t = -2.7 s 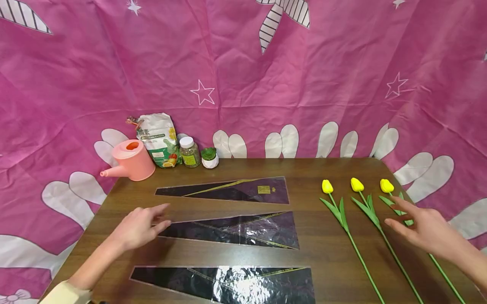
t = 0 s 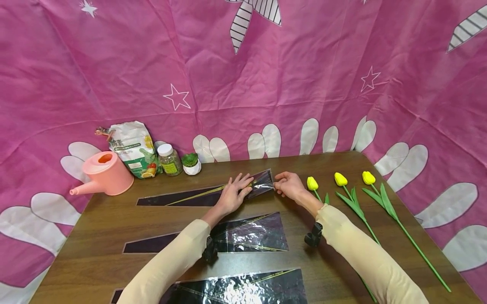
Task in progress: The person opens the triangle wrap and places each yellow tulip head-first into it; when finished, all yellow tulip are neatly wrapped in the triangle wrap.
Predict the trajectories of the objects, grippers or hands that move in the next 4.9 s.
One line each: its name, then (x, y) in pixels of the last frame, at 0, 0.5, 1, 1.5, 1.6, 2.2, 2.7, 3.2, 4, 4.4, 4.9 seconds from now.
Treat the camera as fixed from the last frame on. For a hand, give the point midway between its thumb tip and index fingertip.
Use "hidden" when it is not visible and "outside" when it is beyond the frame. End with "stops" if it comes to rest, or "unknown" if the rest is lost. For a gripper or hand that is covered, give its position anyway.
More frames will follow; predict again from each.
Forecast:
yellow tulip with green stem: (330, 216) (330, 216) (330, 216) (330, 216) (330, 216) (335, 227) (336, 229) (332, 229) (318, 174) (322, 152) (307, 158)
right hand: (273, 182) (274, 181) (321, 193) (332, 215) (331, 215) (330, 218) (334, 225) (327, 225) (318, 170) (324, 149) (309, 154)

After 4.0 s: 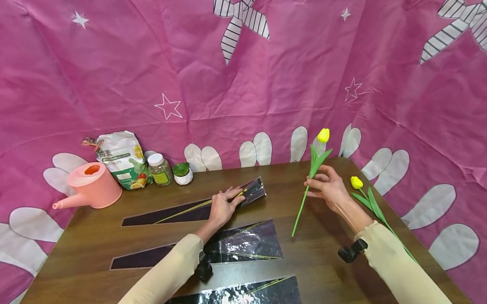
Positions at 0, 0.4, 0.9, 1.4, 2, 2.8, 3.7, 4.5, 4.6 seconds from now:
yellow tulip with green stem: (310, 177) (313, 157) (300, 163) (293, 170) (288, 173) (284, 179) (272, 186) (261, 192) (261, 192)
black and clear triangle wrap: (201, 209) (201, 209) (202, 210) (204, 210) (204, 211) (207, 209) stops
left hand: (241, 194) (242, 194) (243, 194) (244, 194) (244, 194) (247, 195) (248, 194) stops
right hand: (309, 175) (313, 154) (300, 160) (290, 168) (291, 169) (292, 171) (286, 176) (275, 183) (274, 183)

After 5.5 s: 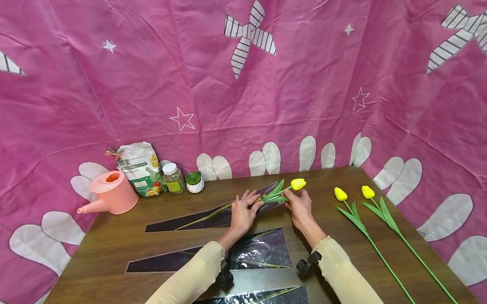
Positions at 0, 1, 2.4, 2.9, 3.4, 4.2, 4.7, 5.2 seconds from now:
yellow tulip with green stem: (263, 200) (261, 202) (251, 205) (248, 207) (244, 208) (236, 208) (232, 207) (232, 207)
right hand: (287, 189) (294, 186) (283, 195) (281, 197) (280, 197) (274, 194) (281, 192) (293, 202)

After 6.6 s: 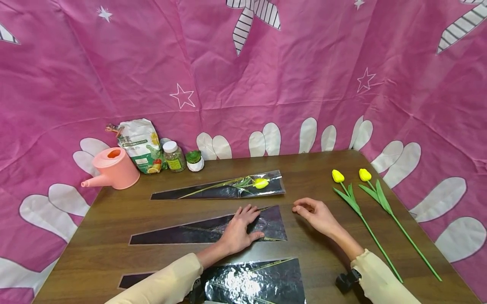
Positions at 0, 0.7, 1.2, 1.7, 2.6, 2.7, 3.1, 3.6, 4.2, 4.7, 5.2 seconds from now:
right hand: (293, 207) (292, 209) (291, 211) (286, 213) (284, 212) (284, 212) (284, 212) (284, 213) (295, 209) (350, 199) (356, 205)

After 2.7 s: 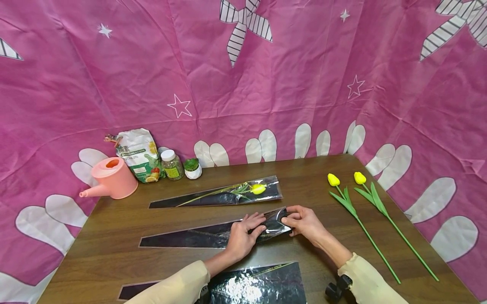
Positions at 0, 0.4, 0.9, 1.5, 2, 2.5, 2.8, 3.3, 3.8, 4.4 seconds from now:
yellow tulip with green stem: (357, 218) (357, 218) (357, 218) (357, 218) (357, 218) (356, 217) (355, 217) (352, 216) (347, 214) (340, 198)
right hand: (281, 216) (281, 216) (282, 217) (292, 213) (346, 202) (352, 207) (350, 207) (349, 208) (343, 205) (340, 190)

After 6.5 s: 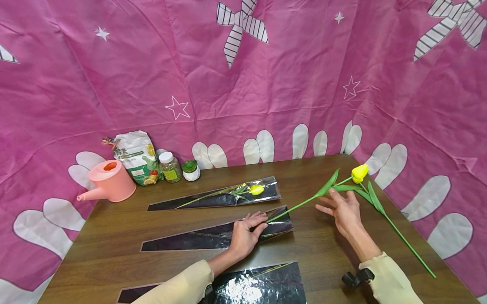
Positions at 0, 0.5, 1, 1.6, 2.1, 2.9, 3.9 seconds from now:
yellow tulip with green stem: (317, 196) (312, 202) (305, 204) (298, 210) (292, 214) (283, 218) (278, 220)
right hand: (330, 189) (329, 192) (326, 193) (321, 198) (319, 202) (313, 205) (311, 208)

